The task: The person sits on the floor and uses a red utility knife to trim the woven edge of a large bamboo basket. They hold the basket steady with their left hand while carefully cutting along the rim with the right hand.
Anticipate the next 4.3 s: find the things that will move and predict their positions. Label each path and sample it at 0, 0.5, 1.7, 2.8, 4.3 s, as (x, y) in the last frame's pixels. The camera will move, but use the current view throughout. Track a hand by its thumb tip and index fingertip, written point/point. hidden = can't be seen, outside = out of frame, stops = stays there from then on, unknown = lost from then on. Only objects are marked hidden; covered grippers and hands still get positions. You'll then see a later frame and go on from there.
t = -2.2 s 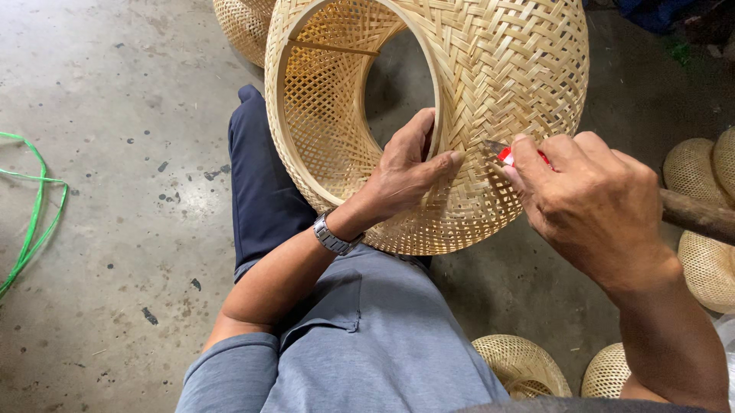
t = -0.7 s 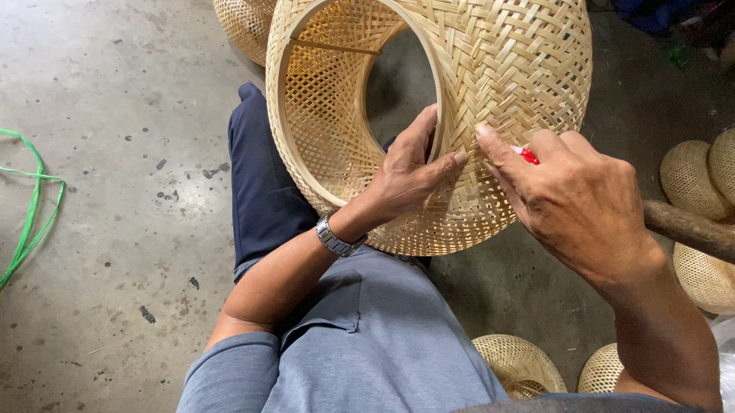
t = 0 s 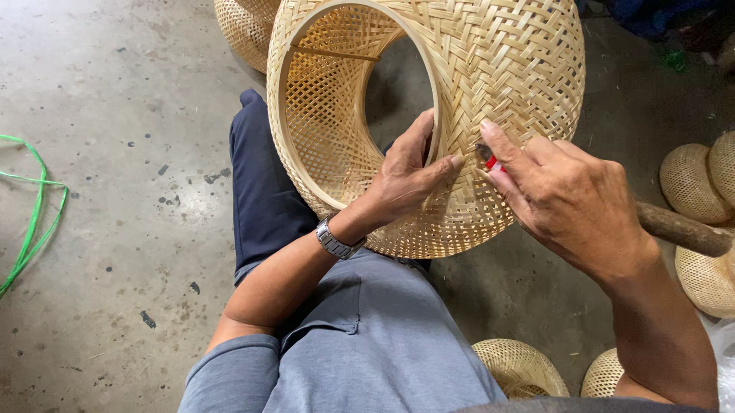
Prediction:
red knife with long wooden handle: (605, 202) (612, 207) (617, 196) (616, 202) (615, 185)
left hand: (461, 160)/(463, 113) (463, 158)/(464, 113) (458, 147)/(457, 116) (464, 147)/(459, 116) (471, 176)/(477, 133)
right hand: (490, 181)/(486, 129) (491, 180)/(479, 141) (491, 175)/(521, 163) (490, 176)/(516, 160) (530, 185)/(531, 177)

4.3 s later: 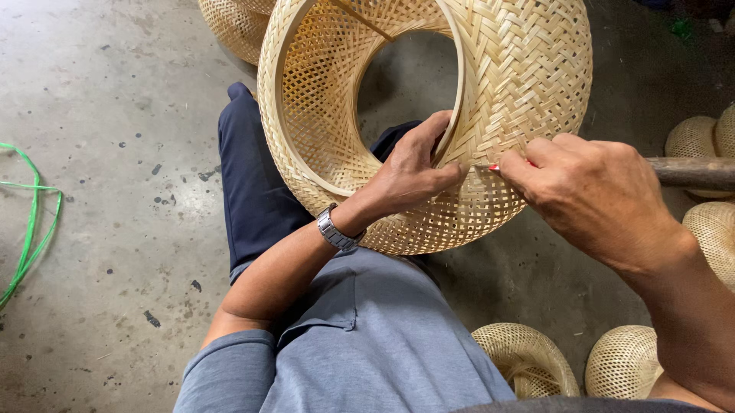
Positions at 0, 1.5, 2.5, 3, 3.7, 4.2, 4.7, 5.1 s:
red knife with long wooden handle: (614, 172) (556, 227) (582, 212) (588, 206) (598, 201) (591, 224) (590, 224) (583, 218)
left hand: (466, 166)/(471, 121) (468, 157)/(468, 115) (469, 157)/(468, 115) (468, 159)/(468, 114) (468, 161)/(466, 112) (467, 150)/(460, 133) stops
right hand: (527, 174)/(528, 166) (506, 192)/(524, 137) (512, 182)/(484, 138) (504, 189)/(509, 119) (524, 155)/(516, 114) (506, 195)/(528, 121) (502, 188)/(513, 122) (507, 180)/(505, 133)

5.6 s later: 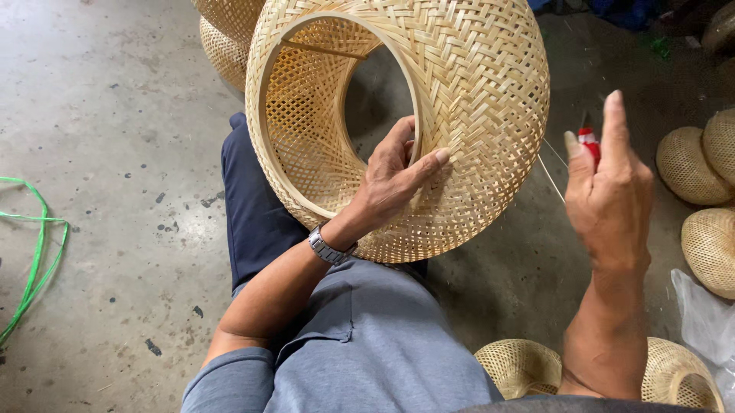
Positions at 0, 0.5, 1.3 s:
red knife with long wooden handle: (603, 184) (559, 215) (550, 208)
right hand: (574, 140)/(611, 97) (491, 189)/(506, 125) (480, 168)/(481, 129)

